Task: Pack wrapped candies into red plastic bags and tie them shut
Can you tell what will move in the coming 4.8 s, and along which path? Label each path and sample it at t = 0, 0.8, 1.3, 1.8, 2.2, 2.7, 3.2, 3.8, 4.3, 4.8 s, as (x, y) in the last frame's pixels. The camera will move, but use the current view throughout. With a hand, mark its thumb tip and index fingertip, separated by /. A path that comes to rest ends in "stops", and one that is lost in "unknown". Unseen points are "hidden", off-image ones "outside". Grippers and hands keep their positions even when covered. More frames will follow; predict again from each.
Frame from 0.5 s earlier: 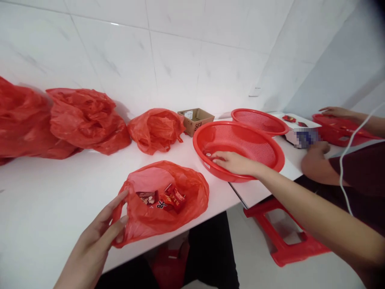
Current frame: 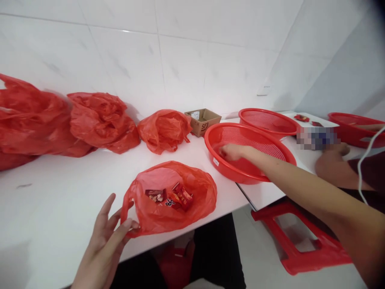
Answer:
red plastic bag: (171, 197) (161, 197) (163, 187) (171, 184) (140, 177) (137, 182) (127, 211) (121, 199) (146, 190) (155, 189)
handful of red wrapped candies: (161, 197) (160, 189) (160, 185) hidden hidden hidden hidden hidden hidden hidden
red and gold wrapped candy: (182, 196) (177, 191) (174, 188) (183, 176) hidden hidden hidden hidden hidden hidden
left hand: (130, 215)/(114, 194) (93, 168)/(102, 166) (119, 186)/(125, 170) (151, 197)/(152, 200) (36, 134)/(54, 127) (28, 94)/(55, 120) (154, 146)/(162, 138) (131, 128)/(129, 149) (131, 157)/(143, 155) (112, 189)/(116, 198)
right hand: (224, 151)/(223, 152) (200, 181)/(198, 182) (202, 189)/(196, 185) (192, 181)/(186, 176) (198, 113)/(197, 104) (175, 92)/(183, 75) (105, 121)/(76, 103) (133, 140)/(134, 134) (144, 149)/(136, 147) (185, 157)/(185, 165)

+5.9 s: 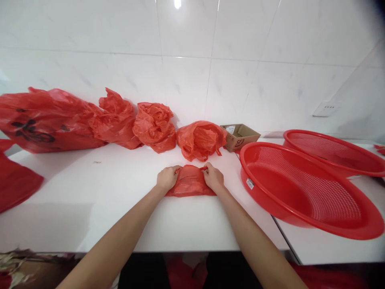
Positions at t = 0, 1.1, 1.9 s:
left hand: (177, 171)/(182, 169) (170, 170)/(163, 175) (184, 169)/(179, 172)
right hand: (205, 170)/(203, 170) (214, 166)/(221, 173) (217, 164)/(218, 167)

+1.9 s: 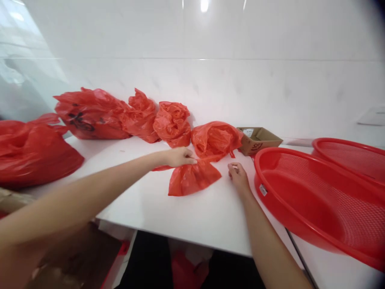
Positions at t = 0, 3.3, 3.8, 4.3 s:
red plastic colander basket: (355, 161) hidden outside outside

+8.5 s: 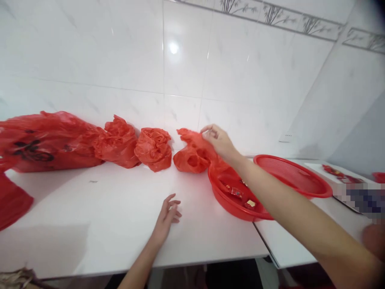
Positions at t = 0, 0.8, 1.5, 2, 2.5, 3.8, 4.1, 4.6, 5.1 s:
red plastic bag: (199, 144) (187, 229) (184, 223) (182, 228) (161, 248) (182, 205) (179, 198) (176, 215) (184, 227)
crumpled red plastic bag: (226, 173) (207, 161) (197, 154) (195, 156) hidden hidden hidden hidden hidden
left hand: (173, 203)/(176, 196) (174, 217)/(171, 209) (171, 214)/(171, 209) (168, 214)/(168, 208) (156, 213)/(158, 211) (140, 215)/(152, 206) (160, 206)/(160, 195) (145, 215)/(149, 213) (161, 216)/(168, 214)

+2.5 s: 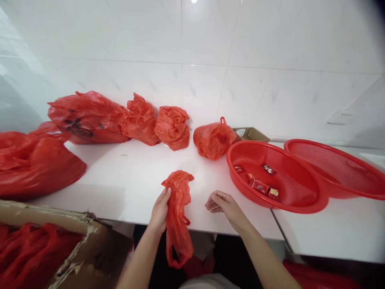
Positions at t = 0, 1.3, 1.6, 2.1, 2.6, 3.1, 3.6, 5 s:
red plastic bag: (178, 215) (198, 184) (194, 178) (191, 192) (198, 201) (211, 196) (213, 205) (225, 208)
red candy with cream label: (239, 169) (239, 169) (239, 169) (239, 169) (239, 169) (239, 169) (240, 166) (202, 196)
red wrapped candy packets: (260, 186) (260, 186) (260, 186) (260, 186) (260, 186) (260, 186) (260, 186) (255, 168)
left hand: (174, 188)/(176, 186) (160, 187)/(170, 181) (176, 182)/(176, 173) (164, 188)/(168, 187) (178, 190)/(184, 188) (183, 197)/(186, 188) (181, 213)/(182, 201) (198, 198)/(188, 178)
right hand: (210, 194)/(208, 203) (230, 177)/(231, 179) (219, 176)/(215, 173) (217, 199)/(207, 194) (215, 215)/(208, 219) (238, 155)/(233, 153) (241, 171)/(238, 167) (248, 160)/(248, 157)

